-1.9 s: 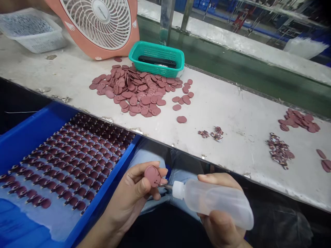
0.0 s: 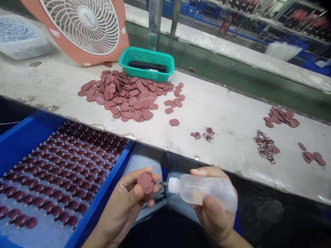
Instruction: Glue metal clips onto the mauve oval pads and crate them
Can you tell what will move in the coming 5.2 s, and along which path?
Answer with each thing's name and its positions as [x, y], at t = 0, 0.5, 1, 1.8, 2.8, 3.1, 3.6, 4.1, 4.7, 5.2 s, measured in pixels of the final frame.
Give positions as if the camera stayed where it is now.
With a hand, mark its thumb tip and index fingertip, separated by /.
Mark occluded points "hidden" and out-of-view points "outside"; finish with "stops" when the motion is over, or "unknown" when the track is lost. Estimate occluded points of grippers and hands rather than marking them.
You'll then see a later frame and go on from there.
translucent glue bottle: [204, 191] [217, 93] [209, 99] stops
mauve oval pad: [146, 183] [140, 176] [135, 171] [152, 188] [152, 190] [151, 192] [149, 191] [148, 188] [137, 172] [90, 178]
metal clip with mauve tab: [196, 135] [196, 135] [195, 132] [161, 186] [156, 200] [155, 204] [153, 203] [151, 192] [140, 178] [83, 186]
right hand: [206, 198]/[196, 174] [207, 94]/[209, 91] [197, 134]/[194, 132] [164, 189]/[160, 186] [161, 201]/[156, 199] [162, 206]/[155, 204] [157, 205]/[152, 205] [154, 215]/[144, 186] [145, 182]/[137, 176] [91, 208]/[86, 203]

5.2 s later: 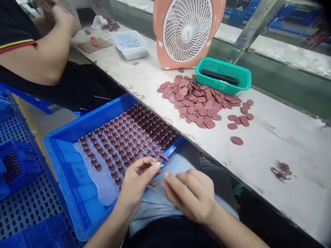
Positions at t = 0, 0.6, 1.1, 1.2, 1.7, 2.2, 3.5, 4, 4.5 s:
translucent glue bottle: [307, 130] [307, 130] [307, 130] [307, 130] outside [279, 188] hidden outside outside
mauve oval pad: [162, 157] [101, 173] hidden hidden hidden hidden hidden hidden hidden
metal clip with mauve tab: [157, 161] [98, 171] hidden hidden hidden hidden hidden hidden hidden
mauve oval pad: [237, 141] [237, 141] [237, 141] [237, 141] [239, 134] [228, 182] [221, 188] [219, 185] [218, 185]
left hand: [162, 164]/[155, 165] [106, 171]/[102, 177] unknown
right hand: [167, 182]/[166, 177] [214, 186]/[212, 183] [310, 143]/outside [305, 138]/outside [310, 125]/[298, 127] [250, 188]/[252, 178] unknown

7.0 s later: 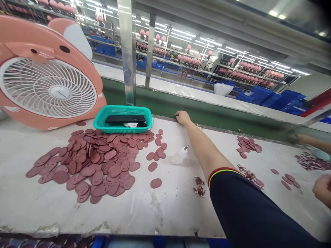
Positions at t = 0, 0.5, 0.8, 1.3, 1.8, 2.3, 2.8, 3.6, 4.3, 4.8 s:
metal clip with mauve tab: [200, 191] [200, 191] [199, 210] outside outside outside outside hidden hidden outside
metal clip with mauve tab: hidden [200, 156] [204, 165] stops
right hand: [172, 115]/[174, 113] [200, 164]/[199, 158] [201, 243]/[198, 214] unknown

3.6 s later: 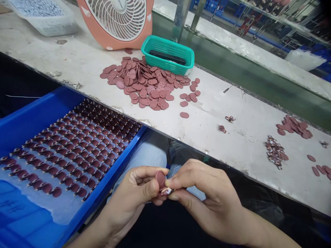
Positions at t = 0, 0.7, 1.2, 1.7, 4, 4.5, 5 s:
translucent glue bottle: [213, 101] [213, 101] [213, 101] [213, 101] [213, 101] [215, 115] [191, 159]
mauve oval pad: [160, 181] [155, 176] [156, 175] [154, 174] hidden hidden hidden
metal clip with mauve tab: [166, 191] [160, 184] [160, 182] [160, 175] hidden hidden hidden
mauve oval pad: [184, 115] [184, 115] [184, 115] [184, 115] [184, 115] [180, 118] [170, 180]
left hand: [162, 181]/[167, 175] [157, 175]/[159, 171] [157, 173]/[162, 170] [153, 170]/[163, 173] [156, 130]/[160, 122] [180, 117]/[180, 116] [172, 177]/[168, 176]
right hand: [173, 192]/[168, 193] [166, 186]/[161, 186] [164, 187]/[162, 184] [164, 186]/[158, 170] [217, 103]/[232, 91] [204, 116]/[204, 114] [171, 175]/[177, 160]

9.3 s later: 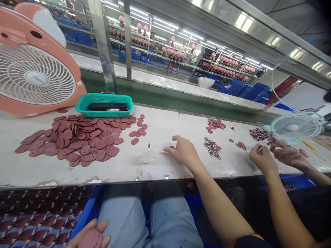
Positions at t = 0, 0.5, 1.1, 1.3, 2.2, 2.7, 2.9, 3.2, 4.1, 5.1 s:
mauve oval pad: hidden [103, 241] outside outside outside outside outside outside [95, 244] outside
metal clip with mauve tab: [172, 147] [167, 166] [121, 236] [121, 240] outside outside outside outside [109, 242] outside
right hand: [164, 149]/[170, 143] [166, 166]/[162, 163] [118, 243]/[110, 241] [119, 245]/[111, 242] outside outside outside outside outside [124, 243]/outside

